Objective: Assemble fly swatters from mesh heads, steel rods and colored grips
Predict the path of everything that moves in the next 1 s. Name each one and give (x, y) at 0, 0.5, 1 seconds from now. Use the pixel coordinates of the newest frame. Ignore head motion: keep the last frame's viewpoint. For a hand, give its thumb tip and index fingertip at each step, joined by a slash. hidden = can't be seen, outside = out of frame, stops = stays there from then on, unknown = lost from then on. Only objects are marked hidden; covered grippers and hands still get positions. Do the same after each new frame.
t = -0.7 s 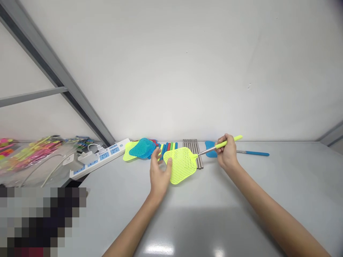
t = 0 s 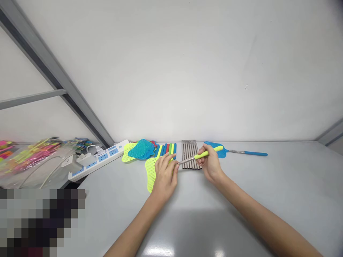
neon yellow fly swatter: (181, 163) (178, 160) (184, 151)
left hand: (177, 167)/(181, 164) (170, 165)/(177, 161) (180, 167)/(179, 152)
right hand: (204, 145)/(202, 153) (194, 148)/(190, 157) (200, 142)/(195, 142)

